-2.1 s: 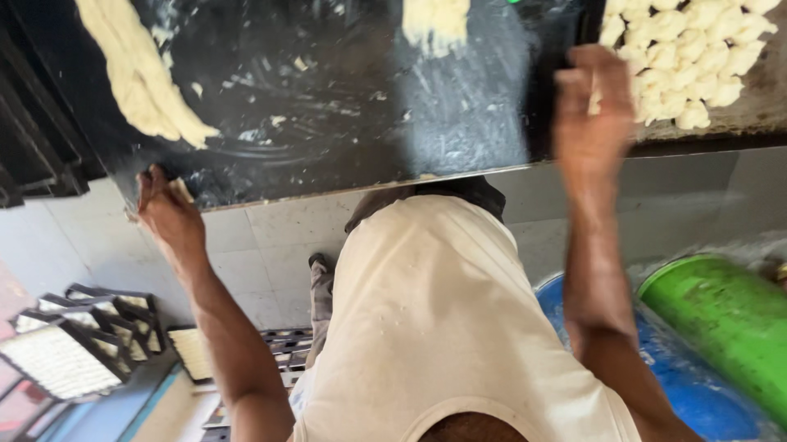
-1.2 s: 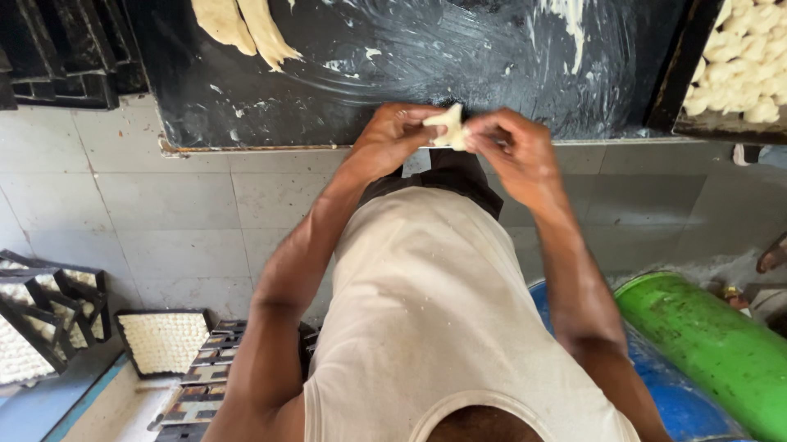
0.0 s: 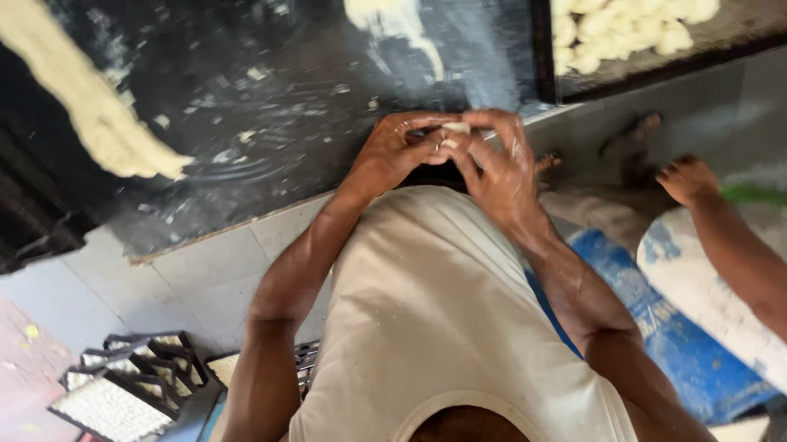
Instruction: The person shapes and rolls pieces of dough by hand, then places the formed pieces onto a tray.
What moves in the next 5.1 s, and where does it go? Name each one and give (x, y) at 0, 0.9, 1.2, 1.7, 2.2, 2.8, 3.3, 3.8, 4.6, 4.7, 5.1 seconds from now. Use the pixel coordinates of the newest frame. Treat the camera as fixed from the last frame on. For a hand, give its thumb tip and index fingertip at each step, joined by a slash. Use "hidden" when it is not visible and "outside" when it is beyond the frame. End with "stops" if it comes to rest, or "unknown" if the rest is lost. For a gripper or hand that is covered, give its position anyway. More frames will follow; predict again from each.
green dough scraper: outside outside outside outside outside hidden hidden hidden (259, 141) (266, 143) (336, 95)
flat dough strip: outside outside outside outside (338, 151) (390, 139) (402, 131) (346, 166) (323, 166) (320, 178) hidden
left hand: (445, 135)/(455, 118) (299, 162)/(302, 150) (267, 225)/(268, 211) (289, 127)/(249, 82) (260, 168)/(253, 133) (387, 163)/(373, 122) (323, 188)/(307, 162) (269, 220)/(245, 192) (243, 224)/(217, 202) (237, 220)/(216, 201) (188, 213)/(192, 193)
right hand: (451, 149)/(454, 134) outside outside (330, 10)/outside (386, 173)/(360, 160) (425, 161)/(418, 106) (357, 228)/(353, 151) outside (224, 165)/(201, 155) (254, 162)/(232, 149) (314, 126)/(299, 107)

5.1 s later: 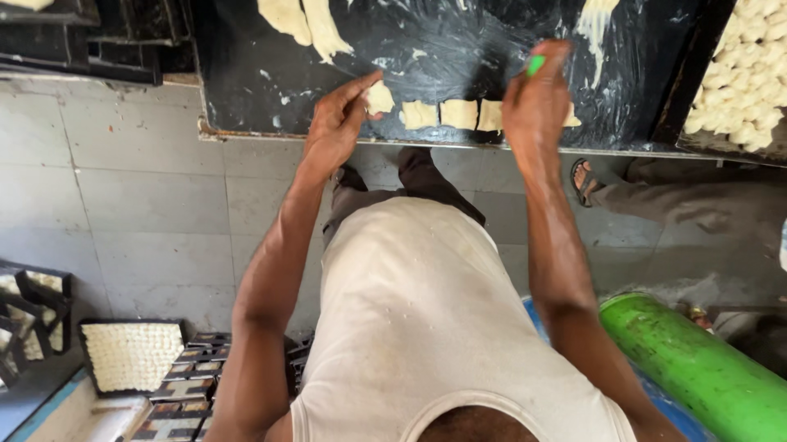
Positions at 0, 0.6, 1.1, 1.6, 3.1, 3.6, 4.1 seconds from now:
green dough scraper: (536, 65) (640, 77) outside stops
small dough piece: (379, 98) (402, 95) (488, 75) (531, 104) (680, 78) hidden hidden
small dough piece: hidden (553, 104) (553, 104) (553, 104) (553, 104) (553, 104) (528, 99)
left hand: (370, 100)/(382, 84) (418, 106)/(408, 79) (493, 79)/(488, 61) (524, 103)/(536, 81) (665, 86)/(680, 66) (575, 16)/(574, 2) (524, 117)/(532, 97)
right hand: (515, 80)/(530, 54) (618, 65)/(635, 42) (583, 41)/(583, 12) (551, 117)/(558, 97) (663, 90)/(684, 75) unknown

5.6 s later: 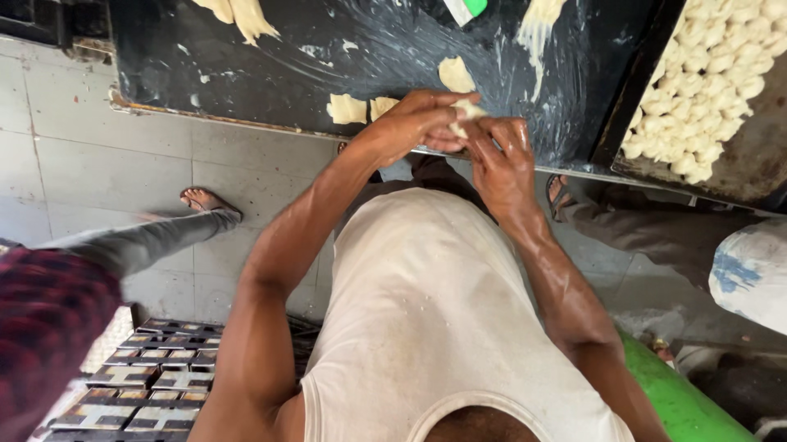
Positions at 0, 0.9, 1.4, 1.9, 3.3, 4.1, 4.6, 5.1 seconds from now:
small dough piece: (465, 117) (603, 81) hidden hidden hidden hidden hidden hidden
small dough piece: (471, 105) (471, 105) (471, 105) (438, 104) (444, 104) (628, 46) hidden hidden
small dough piece: (384, 108) (384, 108) (384, 108) (384, 108) (384, 108) (384, 108) (384, 108) (337, 51)
left hand: (465, 116)/(483, 102) (583, 91)/(590, 78) (665, 16)/outside (432, 123)/(448, 111) (437, 101)/(454, 88) (612, 53)/(662, 22) (402, 35)/(417, 8) (319, 34)/(341, 18)
right hand: (473, 138)/(470, 120) (596, 107)/(605, 74) unknown

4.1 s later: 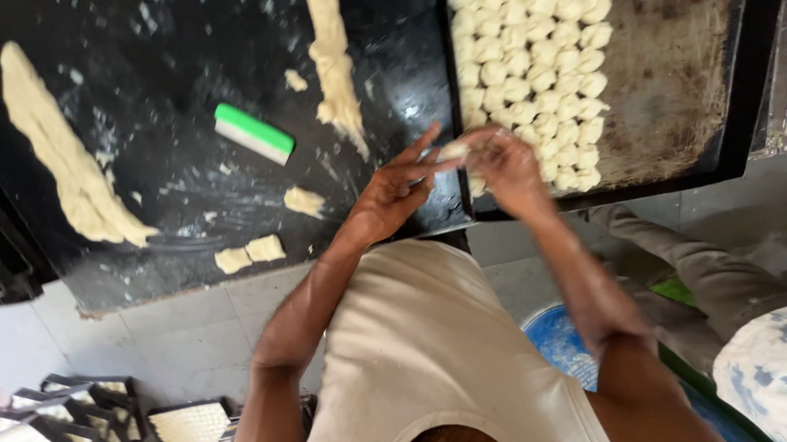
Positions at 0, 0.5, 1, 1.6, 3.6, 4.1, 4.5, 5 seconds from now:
small dough piece: (266, 248) (266, 248) (247, 224) (303, 242) hidden hidden hidden hidden
small dough piece: (232, 259) (232, 259) (232, 259) (232, 259) hidden (220, 239) (171, 244) (285, 269)
left hand: (423, 184)/(443, 156) (265, 226)/(265, 208) (222, 234)/(234, 215) (301, 260)/(301, 225) (255, 182)/(258, 168) (200, 239)/(201, 230) (176, 262)/(156, 244) (282, 279)/(275, 240)
right hand: (465, 153)/(466, 140) outside (310, 95)/(304, 80) (324, 246)/(331, 241) unknown

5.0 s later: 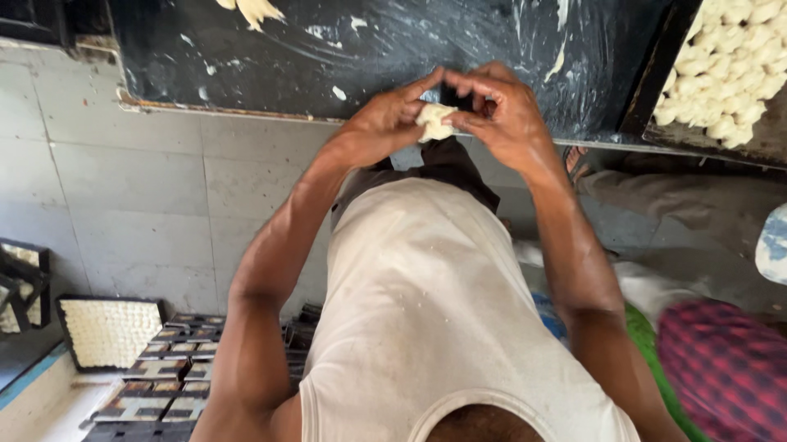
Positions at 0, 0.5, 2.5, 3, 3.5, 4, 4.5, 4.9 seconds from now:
green dough scraper: outside outside outside outside outside outside outside (341, 33)
long dough strip: (256, 11) (256, 11) (256, 11) (256, 11) outside (437, 92) (437, 95) (448, 108)
left hand: (426, 132)/(442, 81) (437, 117)/(454, 92) (319, 90)/(325, 78) (119, 102)/(120, 83) (209, 19)/outside (358, 105)/(354, 54) (341, 104)/(337, 58) (334, 120)/(319, 73)
right hand: (446, 122)/(443, 85) (448, 121)/(460, 96) outside unknown

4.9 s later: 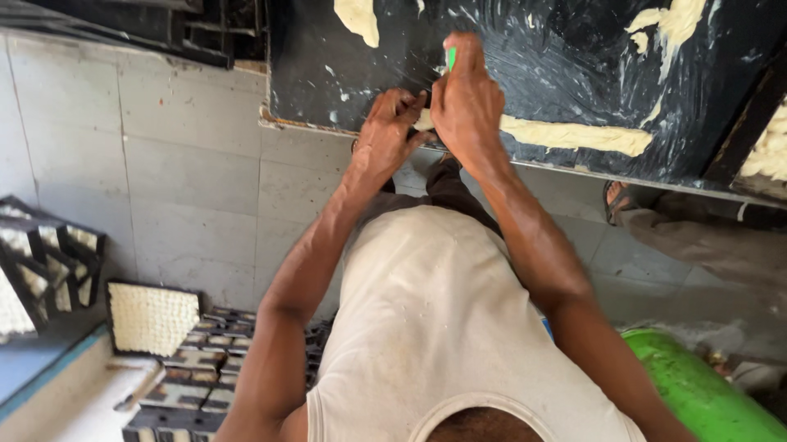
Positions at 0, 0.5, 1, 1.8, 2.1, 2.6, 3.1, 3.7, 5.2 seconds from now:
green dough scraper: (450, 58) (553, 85) (637, 85) (750, 68) outside stops
long dough strip: (541, 134) (592, 145) hidden hidden hidden hidden hidden hidden hidden
small dough piece: hidden (420, 92) (441, 110) (478, 120) (558, 109) (578, 113) (579, 104) (604, 122) hidden
small dough piece: hidden hidden hidden hidden (691, 122) (656, 153) hidden hidden hidden
small dough piece: hidden hidden hidden (713, 124) (713, 124) (713, 124) (713, 124) (713, 124) (669, 97)
left hand: (429, 137)/(424, 93) (416, 105)/(419, 83) (450, 116)/(444, 83) (486, 132)/(481, 103) (556, 119)/(554, 96) (579, 120)/(574, 108) (568, 110)/(590, 94) (593, 110)/(614, 90) (606, 126)/(633, 111)
right hand: (444, 77)/(452, 47) (525, 96)/(545, 70) (607, 92)/(638, 65) (703, 68)/(737, 42) outside (648, 163)/(649, 147) (573, 139)/(586, 112) (618, 157)/(616, 141) unknown

